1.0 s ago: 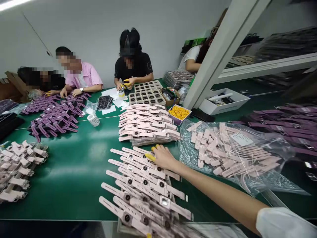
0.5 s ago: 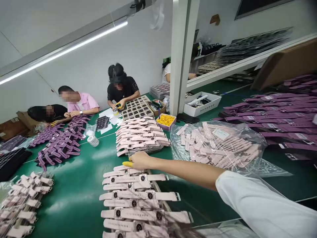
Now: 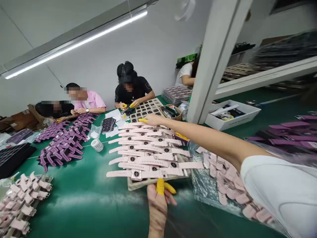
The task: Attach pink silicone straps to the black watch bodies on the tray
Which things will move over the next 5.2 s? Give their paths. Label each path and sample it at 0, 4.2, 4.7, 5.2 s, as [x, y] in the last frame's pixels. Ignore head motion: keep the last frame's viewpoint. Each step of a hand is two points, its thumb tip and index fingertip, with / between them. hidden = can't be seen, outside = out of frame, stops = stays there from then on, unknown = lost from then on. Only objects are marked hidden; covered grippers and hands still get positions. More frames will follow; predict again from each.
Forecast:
tray of pink-strapped watches: [151, 153] hidden [76, 190] [76, 190]

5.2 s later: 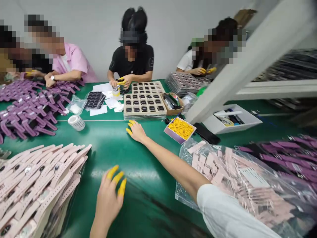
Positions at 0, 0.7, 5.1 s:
left hand: [126, 168]/[127, 163] [126, 126]/[126, 120] unknown
right hand: [129, 129]/[128, 124] [130, 131]/[128, 126] outside/[215, 226]

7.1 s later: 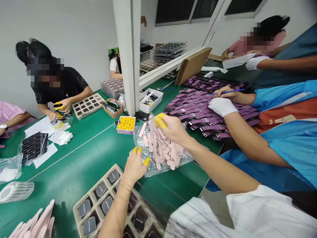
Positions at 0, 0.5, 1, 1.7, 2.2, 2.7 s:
left hand: [147, 158]/[142, 148] [149, 147]/[144, 142] [143, 146]/[142, 143] [143, 145]/[142, 145] [140, 142]/[134, 137] [159, 155]/[157, 152]

